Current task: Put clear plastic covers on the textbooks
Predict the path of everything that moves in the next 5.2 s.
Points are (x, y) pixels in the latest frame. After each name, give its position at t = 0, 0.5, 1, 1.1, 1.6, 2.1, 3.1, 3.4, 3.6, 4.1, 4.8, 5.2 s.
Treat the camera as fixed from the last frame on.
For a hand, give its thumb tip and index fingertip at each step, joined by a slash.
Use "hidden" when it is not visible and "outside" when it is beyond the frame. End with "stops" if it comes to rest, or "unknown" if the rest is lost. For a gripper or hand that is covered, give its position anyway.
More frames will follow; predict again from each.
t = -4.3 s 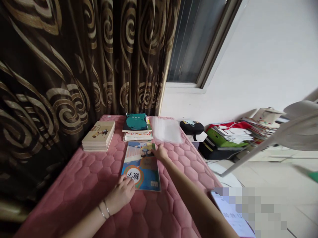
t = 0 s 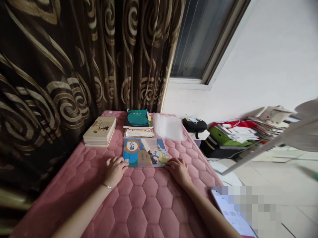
blue math textbook: (146, 152) (145, 152) (144, 151) (144, 151) (139, 163) (139, 168) (145, 161) stops
left hand: (126, 166)/(129, 166) (122, 166)/(129, 166) (144, 165)/(147, 166) (149, 164)/(151, 166) (131, 177)/(139, 174) (119, 167)/(127, 164) (148, 164)/(149, 155) (144, 163)/(142, 153) (137, 162)/(136, 152) (133, 163)/(131, 153) (134, 191)/(137, 173) (132, 169)/(132, 170)

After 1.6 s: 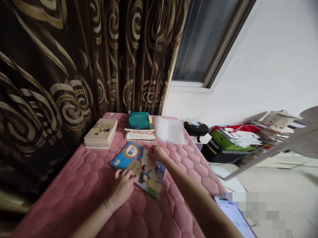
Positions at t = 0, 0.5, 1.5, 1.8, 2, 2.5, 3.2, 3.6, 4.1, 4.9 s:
blue math textbook: (141, 167) (140, 172) (146, 165) (147, 165) (147, 165) (144, 164) (146, 165) (146, 165) (146, 164) (149, 145)
left hand: (131, 181)/(140, 178) (120, 170)/(128, 167) (149, 168)/(150, 158) (146, 167)/(144, 156) (138, 165)/(137, 155) (134, 166)/(132, 156) (135, 196)/(138, 177) (133, 173)/(133, 174) (134, 157)/(131, 158) (132, 142)/(132, 146)
right hand: (149, 153)/(151, 151) (153, 165)/(157, 170) (156, 164)/(155, 158) (151, 165)/(151, 156) (156, 164)/(157, 155) (150, 174)/(151, 163) (166, 178)/(162, 175) (165, 169)/(163, 169) (158, 157)/(159, 163) (165, 144)/(164, 149)

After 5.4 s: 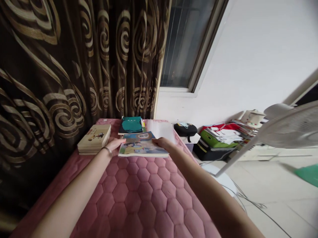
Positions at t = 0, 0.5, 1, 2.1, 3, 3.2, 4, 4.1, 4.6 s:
blue math textbook: (141, 143) (141, 140) (142, 141) (139, 173) (68, 191) (70, 189) (70, 187) (70, 187) (63, 187)
left hand: (128, 140)/(130, 142) (127, 139)/(126, 140) (125, 144)/(126, 142) (125, 167)/(123, 165) (57, 183)/(54, 178) (57, 182)/(55, 177) (60, 182)/(61, 172) (71, 181)/(74, 170) (84, 178)/(86, 170)
right hand: (150, 139)/(155, 144) (154, 141)/(156, 144) (157, 144)/(158, 147) (152, 166)/(154, 170) (91, 181)/(91, 182) (92, 180)/(92, 173) (93, 182)/(92, 174) (92, 182)/(92, 174) (117, 181)/(112, 180)

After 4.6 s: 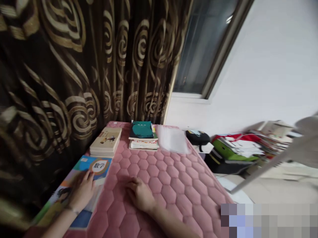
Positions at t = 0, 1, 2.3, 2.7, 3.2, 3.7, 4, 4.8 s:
blue math textbook: (77, 188) (83, 185) stops
clear plastic book cover: hidden (174, 138) (173, 183) (172, 185) (166, 185) (152, 183) (150, 183) (155, 187)
left hand: (96, 180)/(97, 172) (136, 170)/(137, 166) (136, 170)/(137, 166) (136, 169)/(137, 167) (148, 172)/(146, 177) (126, 167)/(124, 170) (122, 168)/(119, 172) (128, 174)/(129, 166)
right hand: (129, 188)/(123, 186) (171, 143)/(172, 141) (184, 183)/(181, 176) (188, 180)/(188, 177) (149, 184)/(143, 181) (182, 179)/(185, 178) (183, 179)/(183, 181) (189, 183)/(186, 179)

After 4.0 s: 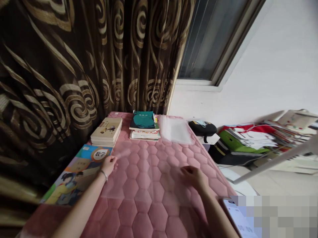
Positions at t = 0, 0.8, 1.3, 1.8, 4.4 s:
clear plastic book cover: (148, 172) (153, 176) (156, 178) (154, 176) (150, 169)
left hand: (120, 157)/(119, 161) (126, 162)/(128, 155) (146, 180)/(148, 165) (144, 177)/(145, 166) (138, 169)/(137, 159)
right hand: (183, 169)/(182, 171) (189, 173)/(186, 169) (174, 176)/(173, 164) (174, 178)/(172, 165) unknown

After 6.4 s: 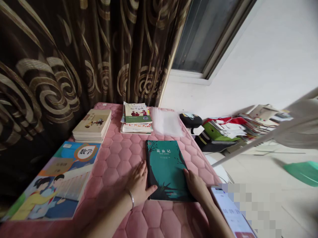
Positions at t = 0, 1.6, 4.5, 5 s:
left hand: (157, 186)/(149, 166) (151, 195)/(150, 168) stops

